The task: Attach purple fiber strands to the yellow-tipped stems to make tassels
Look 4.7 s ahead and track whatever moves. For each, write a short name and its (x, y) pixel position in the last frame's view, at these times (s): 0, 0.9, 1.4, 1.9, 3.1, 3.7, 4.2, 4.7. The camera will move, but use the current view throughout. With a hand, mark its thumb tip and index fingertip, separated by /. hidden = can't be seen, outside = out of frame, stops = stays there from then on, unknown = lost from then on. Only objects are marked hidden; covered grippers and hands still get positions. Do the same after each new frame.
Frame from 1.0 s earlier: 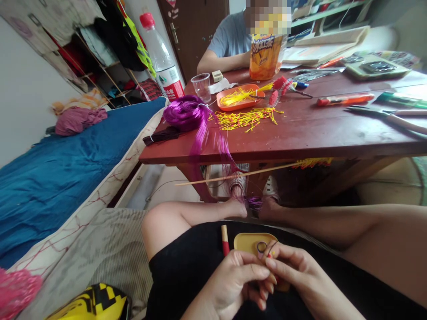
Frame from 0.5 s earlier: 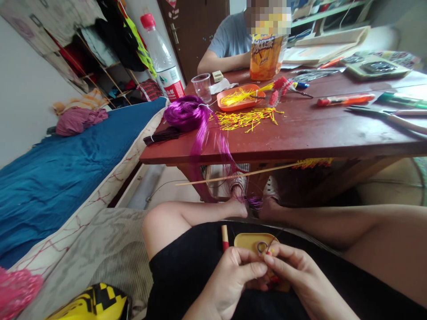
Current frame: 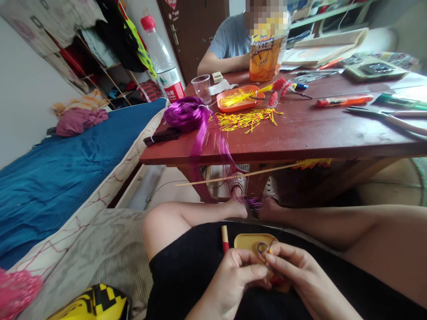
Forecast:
yellow-tipped stem with purple fiber: (268, 258) (266, 263) (267, 267) (266, 272) (257, 232) (259, 238) (260, 235) (263, 231)
left hand: (273, 270)/(270, 273) (267, 269)/(263, 270) (259, 279)/(264, 276) (262, 288)/(269, 287) (258, 247)/(265, 260) (264, 245)/(260, 246) (266, 245)/(267, 255) (261, 249)/(271, 254)
right hand: (264, 253)/(269, 267) (280, 276)/(267, 259) (291, 311)/(257, 304) (284, 307)/(259, 307) (256, 231)/(253, 236) (274, 255)/(258, 250) (259, 232)/(262, 243) (262, 234)/(264, 237)

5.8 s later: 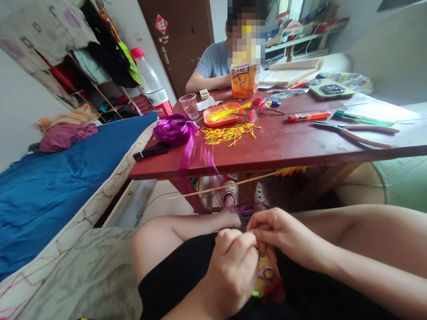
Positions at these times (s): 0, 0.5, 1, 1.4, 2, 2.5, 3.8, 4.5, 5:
yellow-tipped stem with purple fiber: (252, 234) (252, 246) (252, 237) (253, 246) (254, 245) (251, 239) (255, 258) (256, 249) (251, 247)
left hand: (250, 253)/(262, 259) (252, 248)/(250, 253) (254, 260)/(264, 264) (252, 253)/(250, 256) (252, 254)/(257, 262) (251, 256)/(260, 267) (254, 264)/(253, 265) (252, 271)/(259, 279) (246, 253)/(254, 263)
right hand: (241, 230)/(253, 244) (269, 269)/(253, 266) (243, 231)/(254, 246) (270, 272)/(252, 268) (255, 248)/(247, 251) (243, 235)/(252, 249) (275, 282)/(253, 280) (246, 250)/(256, 262) (257, 248)/(255, 251)

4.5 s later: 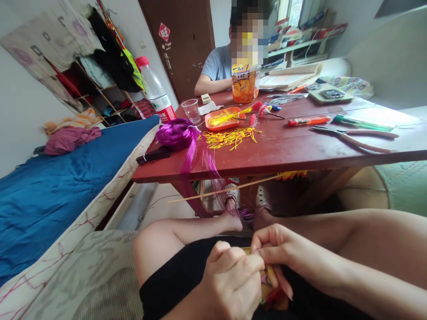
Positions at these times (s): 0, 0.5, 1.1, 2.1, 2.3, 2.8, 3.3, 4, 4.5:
yellow-tipped stem with purple fiber: (258, 253) (253, 251) (251, 248) (254, 263) (255, 263) (253, 262) (253, 256) (254, 258) (256, 260)
left hand: (254, 275)/(261, 284) (248, 257)/(256, 267) (243, 251)/(254, 258) (246, 263)/(252, 272) (247, 264)/(254, 273) (248, 263)/(249, 264) (251, 256)/(248, 261) (260, 256)/(250, 262) (258, 258)/(249, 260)
right hand: (248, 254)/(258, 267) (259, 252)/(257, 255) (257, 245)/(251, 255) (252, 263)/(261, 273) (253, 262)/(260, 275) (262, 260)/(255, 274) (265, 255)/(253, 262) (266, 267)/(256, 274) (266, 266)/(256, 273)

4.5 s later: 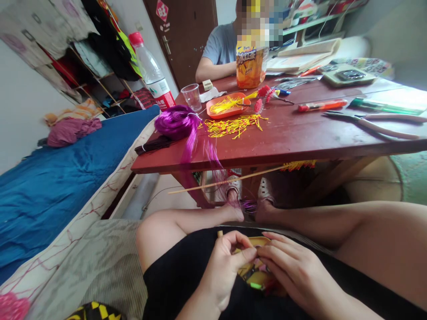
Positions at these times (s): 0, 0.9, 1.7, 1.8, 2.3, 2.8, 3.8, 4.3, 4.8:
yellow-tipped stem with purple fiber: (257, 251) (260, 255) (260, 255) (258, 256) (258, 270) (256, 268) (260, 262) (259, 267) (255, 265)
left hand: (259, 249)/(249, 250) (254, 253)/(259, 271) (266, 260)/(267, 274) (267, 263)/(264, 279) (264, 280)/(259, 303) (253, 262)/(255, 284) (267, 270)/(271, 282) (269, 289)/(270, 304) (254, 263)/(253, 277)
right hand: (267, 257)/(256, 264) (261, 255)/(260, 265) (259, 254)/(260, 267) (259, 256)/(260, 268) (256, 272)/(258, 284) (253, 270)/(260, 289) (258, 260)/(266, 281) (259, 269)/(258, 278) (262, 269)/(255, 272)

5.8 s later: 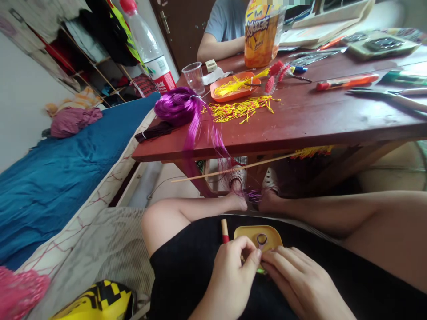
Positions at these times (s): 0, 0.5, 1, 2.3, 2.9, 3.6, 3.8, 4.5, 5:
left hand: (260, 248)/(260, 264) (259, 249)/(257, 262) (258, 249)/(258, 267) (257, 249)/(255, 266) (263, 266)/(263, 275) (261, 262)/(263, 279) (262, 250)/(256, 265) (266, 248)/(258, 261) (260, 262)/(264, 276)
right hand: (269, 263)/(260, 266) (263, 265)/(261, 265) (262, 262)/(258, 265) (264, 260)/(259, 265) (260, 260)/(267, 271) (266, 270)/(270, 273) (263, 259)/(263, 269) (271, 256)/(262, 265) (262, 261)/(268, 269)

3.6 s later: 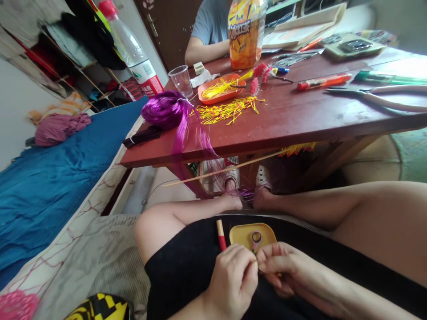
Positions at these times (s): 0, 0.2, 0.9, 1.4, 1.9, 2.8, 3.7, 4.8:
yellow-tipped stem with purple fiber: (258, 261) (253, 256) (253, 255) (259, 263) (253, 252) (256, 251) (257, 251) (257, 254)
left hand: (254, 263)/(257, 280) (255, 250)/(250, 266) (258, 248)/(252, 261) (253, 262)/(258, 277) (252, 244)/(250, 257) (255, 245)/(253, 259) (254, 243)/(254, 256) (257, 252)/(255, 268)
right hand: (259, 270)/(264, 272) (256, 259)/(256, 269) (263, 256)/(255, 265) (255, 261)/(261, 269) (254, 255)/(257, 261) (258, 251)/(262, 265) (256, 247)/(262, 261) (259, 254)/(262, 266)

